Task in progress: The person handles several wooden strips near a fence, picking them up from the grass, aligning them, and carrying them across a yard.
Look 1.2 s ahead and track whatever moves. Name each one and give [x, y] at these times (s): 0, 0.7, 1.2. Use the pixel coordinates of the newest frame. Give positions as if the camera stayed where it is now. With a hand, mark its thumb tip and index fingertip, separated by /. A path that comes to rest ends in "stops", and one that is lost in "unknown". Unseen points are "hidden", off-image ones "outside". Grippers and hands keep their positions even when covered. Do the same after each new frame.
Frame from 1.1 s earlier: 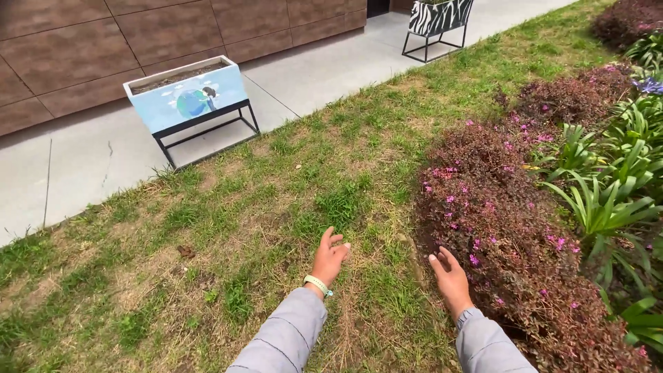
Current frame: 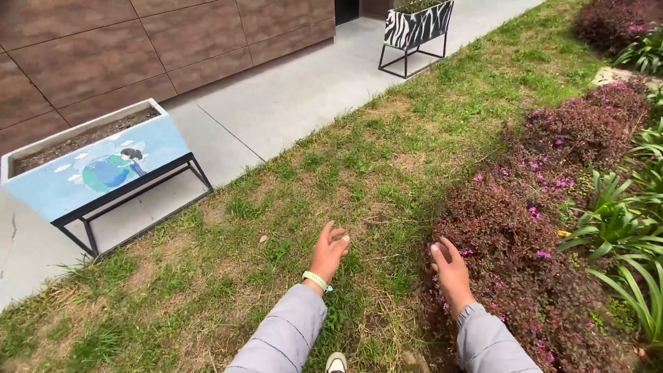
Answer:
left hand: [348, 237]/[332, 222] [372, 120]/[365, 115] [395, 76]/[389, 74]
right hand: [432, 246]/[441, 240] [424, 130]/[433, 132] [442, 81]/[449, 84]

